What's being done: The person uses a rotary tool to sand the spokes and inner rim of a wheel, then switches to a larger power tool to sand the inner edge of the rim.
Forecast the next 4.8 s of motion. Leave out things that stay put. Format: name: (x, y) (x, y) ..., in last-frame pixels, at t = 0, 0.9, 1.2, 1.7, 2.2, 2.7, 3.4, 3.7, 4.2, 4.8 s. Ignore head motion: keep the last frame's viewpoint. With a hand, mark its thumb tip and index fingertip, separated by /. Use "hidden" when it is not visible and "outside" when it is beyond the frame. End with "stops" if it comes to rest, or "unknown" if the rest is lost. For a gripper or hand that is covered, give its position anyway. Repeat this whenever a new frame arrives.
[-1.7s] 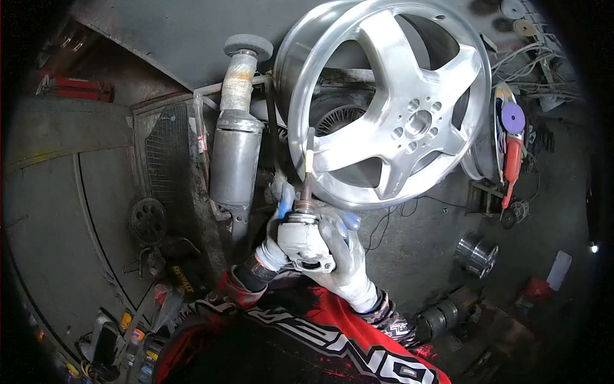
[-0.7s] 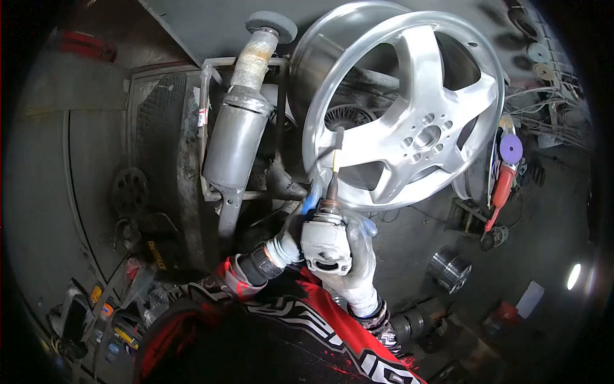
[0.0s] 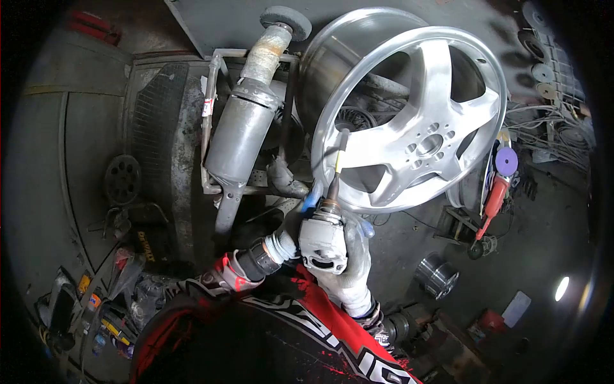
green and silver angle grinder with sanding bit: (322, 238) (317, 247) (341, 239) (378, 233) (392, 226) (378, 234) (376, 231) (358, 237) (402, 224) (353, 242)
left hand: (297, 178)/(328, 200) (300, 190)/(329, 216) (318, 185)/(349, 203) (343, 183)/(380, 198) (361, 191)/(379, 176) (334, 201)/(364, 185) (342, 199)/(350, 178) (323, 204)/(342, 185) (383, 197)/(382, 167) (323, 200)/(348, 201)
right hand: (306, 257)/(347, 219) (302, 266)/(340, 230) (324, 260)/(362, 223) (360, 258)/(384, 211) (372, 254)/(394, 203) (367, 253)/(394, 206) (365, 255)/(393, 206) (353, 260)/(371, 210) (383, 248)/(411, 200) (350, 259)/(372, 218)

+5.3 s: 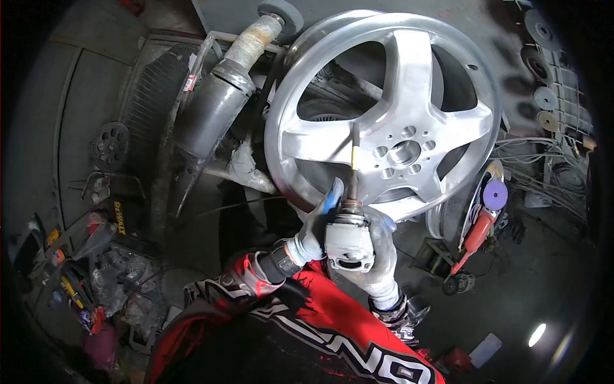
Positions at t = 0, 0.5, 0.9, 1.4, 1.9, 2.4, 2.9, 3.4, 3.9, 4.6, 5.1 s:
green and silver angle grinder with sanding bit: (348, 240) (295, 243) (329, 242) (314, 242) (320, 241) (306, 243) (312, 240) (302, 245) (343, 238) (330, 242) (318, 241)
left hand: (327, 180)/(353, 201) (280, 191)/(317, 211) (318, 187)/(363, 219) (292, 193)/(355, 228) (301, 185)/(350, 237) (284, 188)/(337, 240) (290, 188)/(347, 240) (273, 190)/(334, 236) (320, 178)/(360, 202) (311, 182)/(344, 206) (285, 192)/(319, 195)
right hand: (332, 257)/(373, 219) (295, 256)/(307, 229) (325, 251)/(347, 233) (322, 248)/(324, 234) (335, 248)/(331, 231) (326, 247)/(318, 237) (332, 247)/(323, 232) (317, 256)/(313, 231) (330, 255)/(359, 217) (324, 259)/(349, 214) (316, 261)/(332, 217)

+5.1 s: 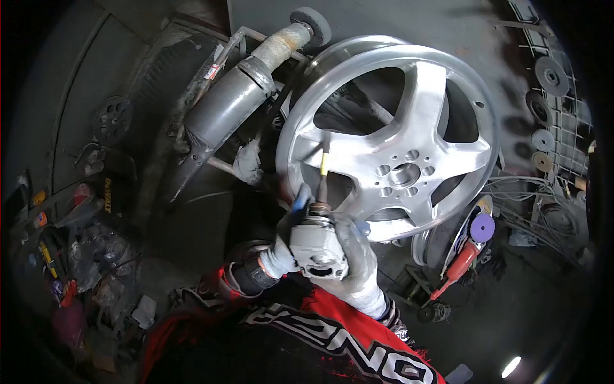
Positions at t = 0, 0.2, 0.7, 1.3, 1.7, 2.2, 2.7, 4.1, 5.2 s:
green and silver angle grinder with sanding bit: (316, 244) (303, 241) (334, 240) (351, 237) (337, 236) (352, 238) (362, 237) (312, 237) (333, 235)
left hand: (290, 192)/(321, 201) (295, 186)/(317, 209) (312, 182)/(346, 200) (315, 182)/(345, 197) (308, 186)/(337, 187) (325, 191)/(346, 176) (332, 187)/(361, 185) (289, 188)/(315, 190) (313, 193)/(341, 174)
right hand: (310, 264)/(335, 221) (302, 263)/(324, 218) (321, 261)/(360, 213) (331, 266)/(365, 216) (322, 269)/(358, 214) (332, 272)/(359, 218) (336, 267)/(376, 211) (305, 266)/(336, 208) (313, 267)/(362, 212)

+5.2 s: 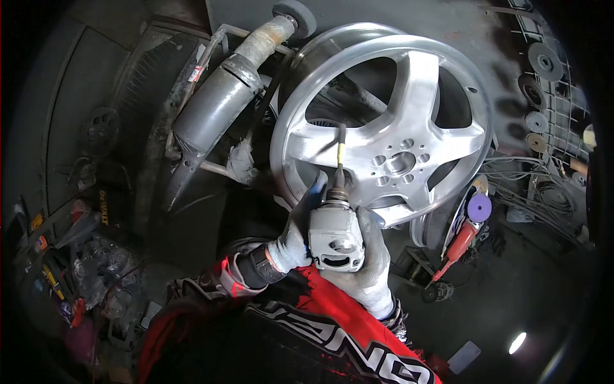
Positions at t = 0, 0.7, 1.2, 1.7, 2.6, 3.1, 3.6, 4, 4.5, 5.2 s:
green and silver angle grinder with sanding bit: (335, 232) (348, 230) (304, 232) (336, 232) (280, 227) (274, 230) (299, 234) (408, 265) (453, 312) (442, 305)
silver five-spoke alloy wheel: (386, 136) (386, 136) (386, 136) (386, 136) (386, 136) (386, 136) (386, 136) (386, 136) (376, 130) (368, 128)
left hand: (311, 192)/(338, 170) (324, 172)/(352, 187) (286, 189)/(312, 182) (325, 178)/(344, 195) (268, 167)/(322, 194) (264, 175)/(301, 220) (278, 188)/(306, 194) (359, 209)/(373, 209) (297, 170)/(285, 158) (297, 132)/(299, 101)
right hand: (318, 264)/(362, 207) (335, 260)/(370, 206) (305, 264)/(324, 208) (329, 259)/(362, 211) (292, 261)/(310, 205) (288, 263)/(303, 209) (302, 267)/(328, 217) (367, 279)/(425, 249) (472, 332)/(482, 286) (459, 321)/(463, 292)

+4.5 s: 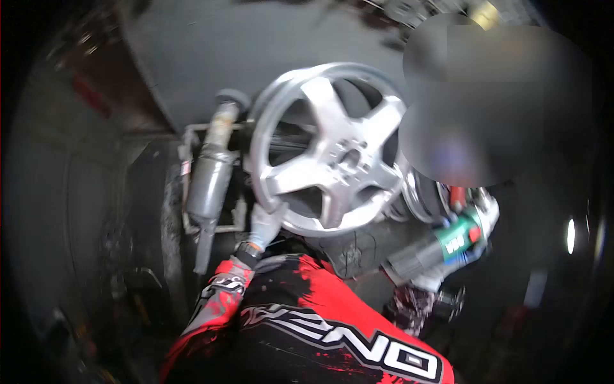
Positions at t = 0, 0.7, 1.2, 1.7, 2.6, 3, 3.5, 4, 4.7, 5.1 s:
green and silver angle grinder with sanding bit: (455, 238) (451, 243) (452, 242) (425, 229) (422, 209) (423, 207) (420, 205) (417, 205) (414, 203) (422, 205)
silver five-spoke alloy wheel: (334, 150) (325, 151) (320, 157) (299, 174) stops
left hand: (284, 205)/(273, 201) (267, 176)/(259, 155) (242, 128)/(235, 100) (405, 222)/(409, 203) (439, 192)/(439, 161) (433, 167)/(438, 158) (429, 157)/(439, 154) (426, 156)/(429, 155) (420, 155)/(426, 158) (430, 150)/(440, 155)
right hand: (485, 242)/(467, 203) (476, 246)/(462, 222) (477, 247)/(462, 218) (451, 216)/(439, 193) (443, 187)/(440, 165) (443, 183)/(444, 163) (441, 176)/(439, 159) (437, 176)/(435, 161) (433, 174)/(429, 161) (446, 173)/(440, 159)

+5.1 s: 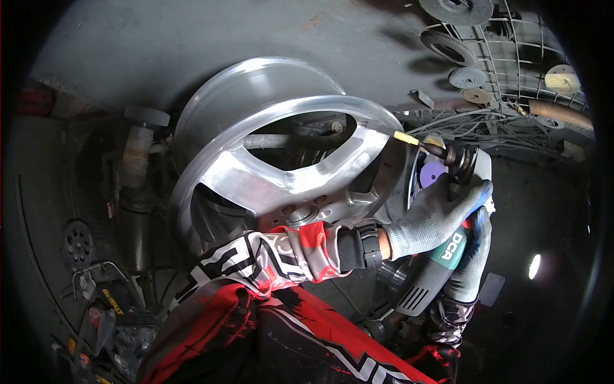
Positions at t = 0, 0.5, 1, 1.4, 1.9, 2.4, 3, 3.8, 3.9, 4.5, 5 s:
green and silver angle grinder with sanding bit: (455, 236) (453, 235) (446, 232) (444, 231) (443, 234) (439, 234) (437, 237) (443, 234) (438, 235) (439, 237) (418, 252)
left hand: (479, 193)/(478, 190) (477, 194)/(473, 190) (464, 190)/(458, 190) (465, 191)/(458, 188) (471, 196)/(465, 192) (462, 204)/(449, 191) (449, 215)/(457, 192) (457, 208)/(456, 185) (454, 213)/(453, 190) (453, 212)/(458, 197) (428, 234)/(445, 218)
right hand: (479, 208)/(469, 187) (476, 207)/(466, 187) (468, 205)/(459, 186) (464, 205)/(459, 183) (460, 212)/(457, 191) (453, 217)/(455, 189) (451, 220)/(452, 195) (456, 218)/(460, 195) (451, 221)/(459, 197) (456, 223)/(457, 201) (429, 239)/(434, 211)

